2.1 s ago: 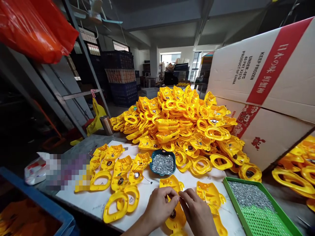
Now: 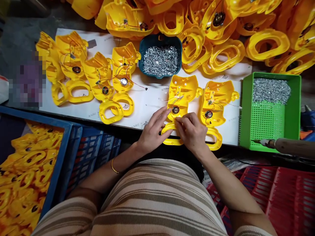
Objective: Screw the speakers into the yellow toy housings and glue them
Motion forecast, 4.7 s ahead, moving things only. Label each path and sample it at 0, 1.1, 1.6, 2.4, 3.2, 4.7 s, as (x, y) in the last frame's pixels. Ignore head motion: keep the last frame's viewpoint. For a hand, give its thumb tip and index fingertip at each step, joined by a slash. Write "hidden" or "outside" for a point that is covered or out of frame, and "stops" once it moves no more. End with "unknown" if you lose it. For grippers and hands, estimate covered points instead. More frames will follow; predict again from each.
yellow toy housing with speaker: (177, 109) (177, 114) (181, 121) (179, 122) (178, 122) (175, 129)
electric screwdriver: (290, 147) (290, 147) (290, 147) (290, 147) (290, 147) outside
left hand: (169, 128)/(172, 109) (180, 101)/(180, 100) (188, 102)/(187, 101) (186, 105)/(185, 104) (186, 106)/(185, 103) (183, 112)/(182, 110)
right hand: (178, 120)/(177, 118) (187, 101)/(186, 96) (192, 101)/(188, 100) (195, 109)/(190, 105) (194, 109)/(187, 105) outside

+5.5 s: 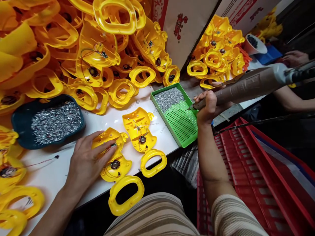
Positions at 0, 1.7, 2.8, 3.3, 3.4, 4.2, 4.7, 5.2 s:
yellow toy housing with speaker: (116, 165) (118, 157) (117, 157) (118, 157) (118, 156) (111, 158) (111, 161) (111, 161)
yellow toy housing with speaker: (143, 140) (143, 140) (143, 140) (143, 140) (143, 140) (143, 140) (143, 136) (148, 132)
electric screwdriver: (244, 88) (125, 121) hidden (125, 108) (129, 105) (190, 103) (191, 110) (197, 112)
left hand: (113, 145)/(115, 142) (118, 136)/(119, 134) (117, 135)/(118, 134) (118, 135)/(119, 134) (118, 135)/(119, 133) (112, 134)/(112, 136) (139, 124)/(142, 123) (136, 121)/(143, 122)
right hand: (209, 89)/(203, 81) (87, 133)/(107, 122) unknown

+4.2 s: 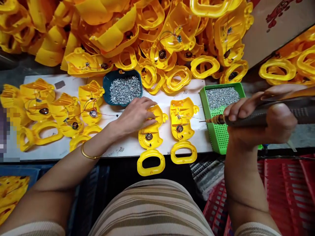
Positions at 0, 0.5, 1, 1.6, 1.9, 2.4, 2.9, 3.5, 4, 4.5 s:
yellow toy housing with speaker: (182, 129) (179, 131) (187, 129) (184, 131) (179, 132) (181, 133) (182, 136) (183, 137) (181, 135) (180, 135)
electric screwdriver: (266, 115) (265, 124) (276, 128) (274, 125) (273, 134) (284, 158) stops
left hand: (155, 118)/(154, 120) (180, 118)/(182, 118) (180, 115)/(185, 117) (178, 117)/(186, 118) (181, 115)/(187, 116) (187, 116)/(187, 115) (188, 119)/(188, 118) (195, 122)/(197, 118) (192, 121)/(191, 121) (188, 120)/(189, 119)
right hand: (276, 107)/(273, 93) (282, 118)/(282, 104) (308, 119)/(299, 109) (233, 121)/(234, 113) (236, 142)/(226, 118) (264, 140)/(226, 121) (193, 120)/(192, 120) (196, 120)/(199, 123) (194, 121)/(195, 123) unknown

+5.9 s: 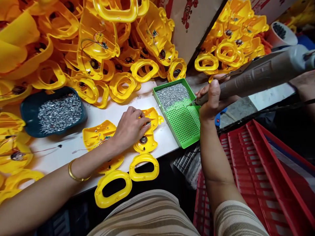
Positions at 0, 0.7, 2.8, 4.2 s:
yellow toy housing with speaker: (145, 140) (145, 140) (145, 137) (146, 130)
electric screwdriver: (251, 77) (243, 76) (205, 100) (211, 146)
left hand: (149, 123)/(150, 121) (149, 123)/(150, 120) (148, 121)/(149, 117) (77, 105)/(73, 104)
right hand: (215, 79)/(213, 77) (210, 80)/(213, 78) (182, 102)/(174, 91) (209, 150)/(206, 134)

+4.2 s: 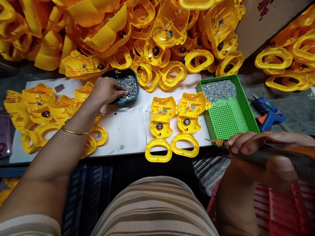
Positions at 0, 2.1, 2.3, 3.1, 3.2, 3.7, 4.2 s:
electric screwdriver: (271, 154) (229, 147) (246, 135) (250, 121) (249, 121) (255, 116) (263, 138)
left hand: (129, 90)/(125, 89) (179, 143)/(186, 128) (185, 157)/(187, 139) (185, 149)/(193, 144) (185, 149)/(193, 144) (184, 150)/(193, 143) (134, 92)/(122, 83)

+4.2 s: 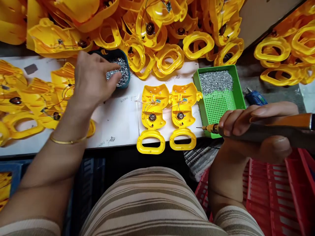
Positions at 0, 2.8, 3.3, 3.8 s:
electric screwdriver: (263, 130) hidden (211, 138) (232, 122)
left hand: (127, 80)/(113, 68) (170, 135)/(169, 133) (170, 134)/(169, 134) (182, 151)/(185, 136)

